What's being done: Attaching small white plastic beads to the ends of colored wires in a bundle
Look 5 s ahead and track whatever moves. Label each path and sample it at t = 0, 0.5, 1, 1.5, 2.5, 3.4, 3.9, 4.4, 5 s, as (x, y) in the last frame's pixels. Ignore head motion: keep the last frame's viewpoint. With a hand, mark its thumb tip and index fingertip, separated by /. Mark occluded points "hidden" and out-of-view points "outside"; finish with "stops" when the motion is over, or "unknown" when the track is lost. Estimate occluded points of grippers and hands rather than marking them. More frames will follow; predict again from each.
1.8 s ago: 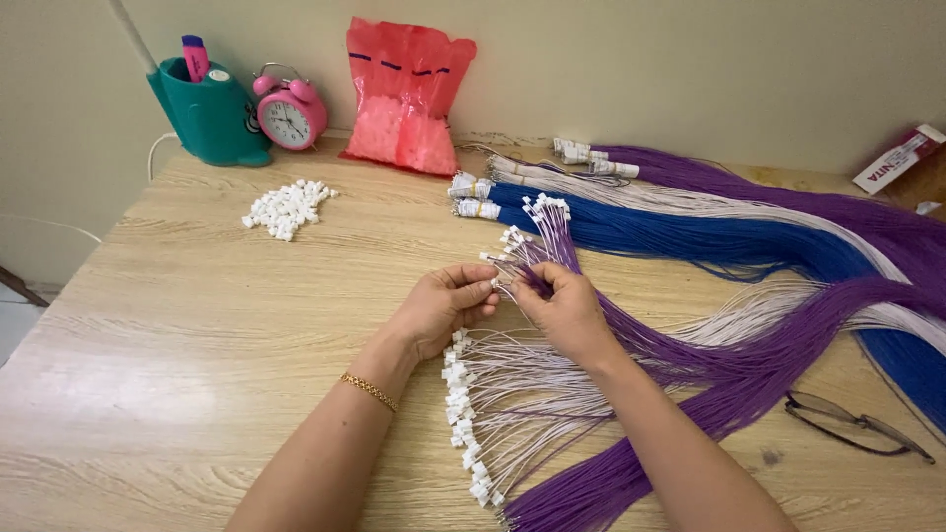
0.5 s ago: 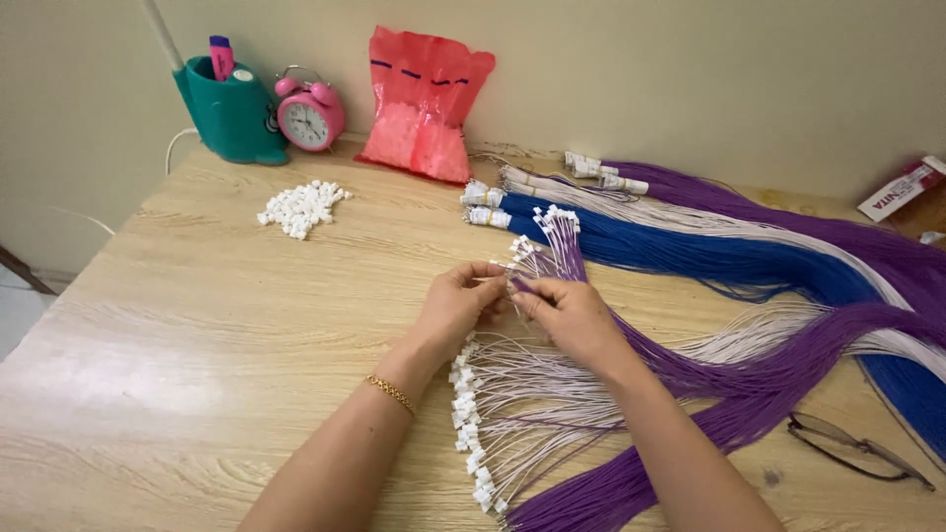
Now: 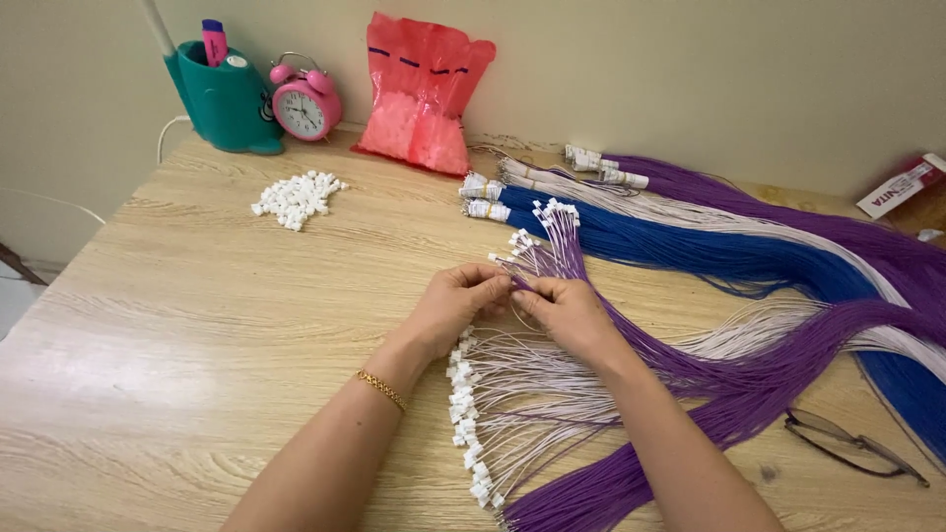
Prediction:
white wire with white connector: (529, 328) (533, 318) (533, 316) (515, 290) (513, 293) (515, 292) (513, 291) (512, 293) hidden
left hand: (513, 280)/(511, 275) (507, 292)/(506, 269) (497, 272)/(506, 271) (497, 280)/(502, 265) (501, 285)/(505, 271) (504, 287)/(507, 273) (504, 286)/(507, 273) (512, 290)/(512, 279) (487, 266)/(488, 247)

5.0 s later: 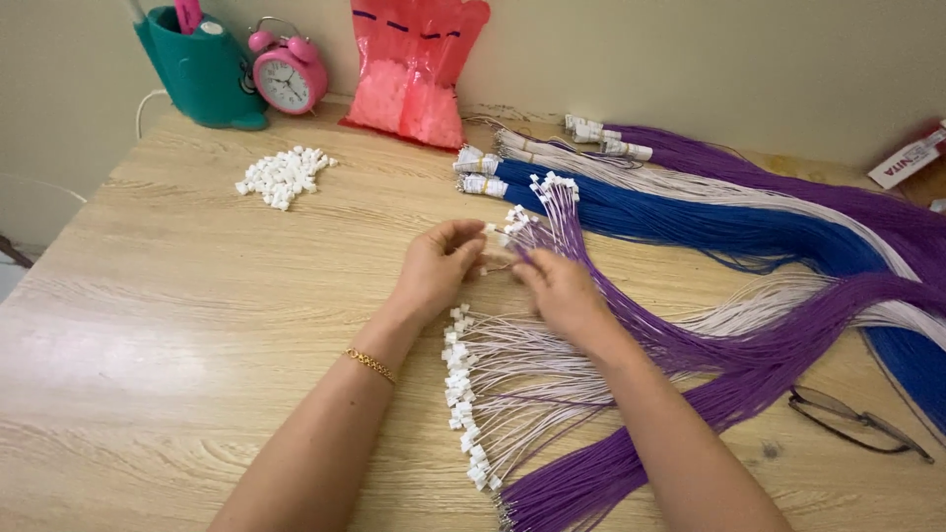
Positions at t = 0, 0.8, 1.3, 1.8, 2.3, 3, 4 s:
purple wire bundle with white connectors: (641, 322) (652, 319) stops
white wire with white connector: hidden (543, 327) (548, 299) (542, 298) (539, 301) (534, 292) (531, 288)
left hand: (484, 245)/(485, 226) (481, 325)/(481, 306) (490, 263)/(497, 259) (507, 255)/(512, 243) (507, 259)/(511, 251) (487, 258)/(493, 250) (497, 260)/(500, 244)
right hand: (515, 285)/(515, 281) (550, 229)/(542, 235) (538, 248)/(534, 241) (526, 258)/(521, 249) (520, 256)/(519, 249) (522, 252)/(523, 250) (508, 259)/(508, 255)

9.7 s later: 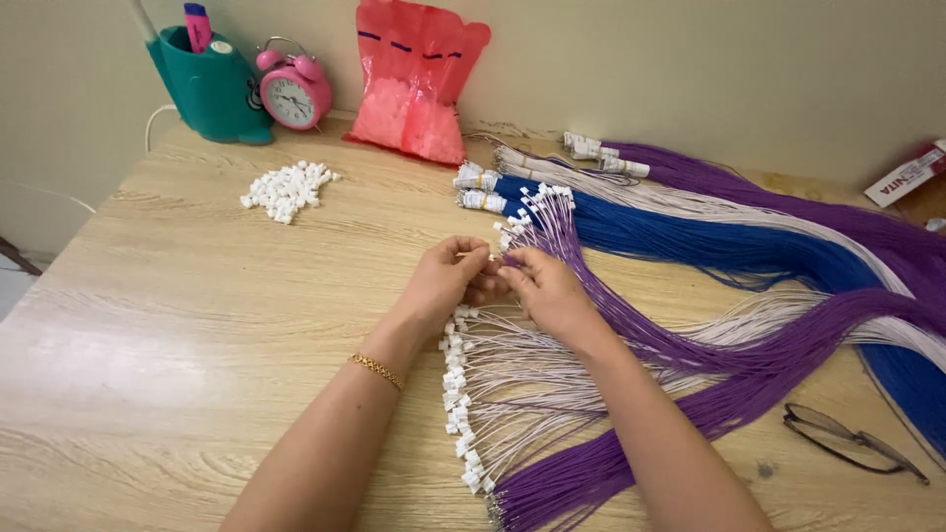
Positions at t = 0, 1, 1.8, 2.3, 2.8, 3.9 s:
left hand: (491, 249)/(490, 249) (497, 264)/(499, 266) (478, 261)/(489, 250) (484, 262)/(493, 250) (488, 258)/(492, 254) (490, 271)/(495, 257)

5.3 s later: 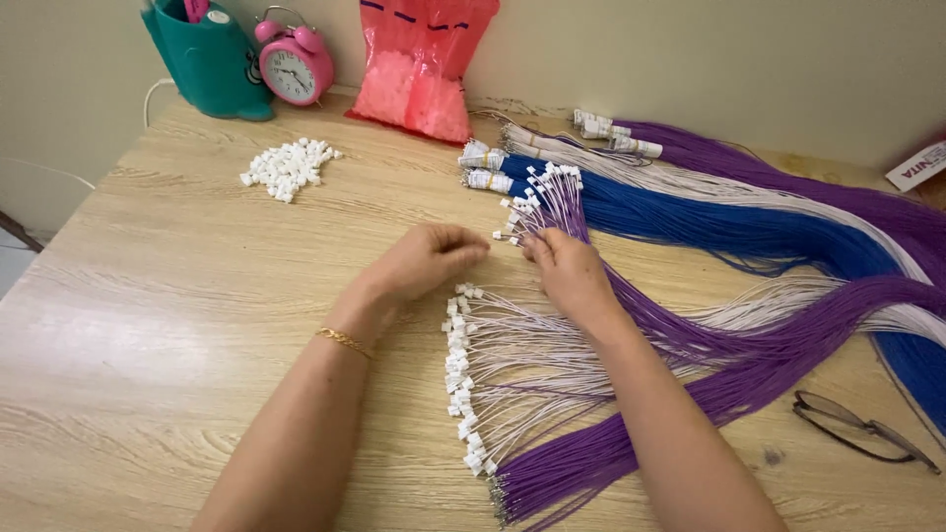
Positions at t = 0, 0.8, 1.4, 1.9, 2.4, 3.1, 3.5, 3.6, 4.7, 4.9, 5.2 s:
left hand: (482, 261)/(491, 249) (489, 258)/(499, 245) (501, 252)/(506, 245) (489, 243)/(504, 230) (489, 235)/(497, 232) (494, 251)/(496, 230) (493, 251)/(494, 229) (494, 252)/(495, 230) (484, 240)/(480, 228) (475, 296)/(470, 284) (463, 287)/(468, 276)
right hand: (525, 246)/(521, 247) (526, 255)/(520, 251) (514, 256)/(513, 251) (518, 255)/(518, 250) (518, 251)/(516, 250) (514, 258)/(512, 259) (511, 255)/(512, 260) (511, 255)/(513, 261) (507, 256)/(504, 255) (515, 248)/(514, 248) (508, 268)/(503, 262)

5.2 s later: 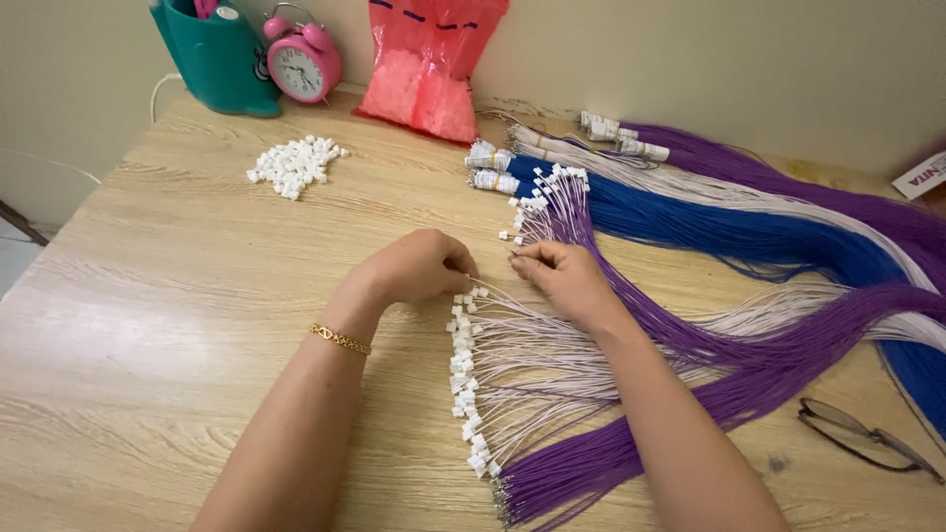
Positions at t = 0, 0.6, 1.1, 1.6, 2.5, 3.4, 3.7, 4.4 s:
white wire with white connector: (529, 310) (536, 308) (535, 302) (536, 300) (543, 298) (515, 256) stops
left hand: (470, 286)/(475, 276) (505, 259)/(507, 252) (510, 256)/(508, 251) (499, 252)/(506, 244) (502, 244)/(505, 239) (505, 256)/(509, 241) stops
right hand: (516, 268)/(511, 262) (514, 267)/(513, 265) (519, 243)/(518, 248) (520, 248)/(521, 243) (521, 247)/(518, 254) (522, 256)/(525, 260) (523, 259)/(527, 262) (522, 255)/(521, 256)

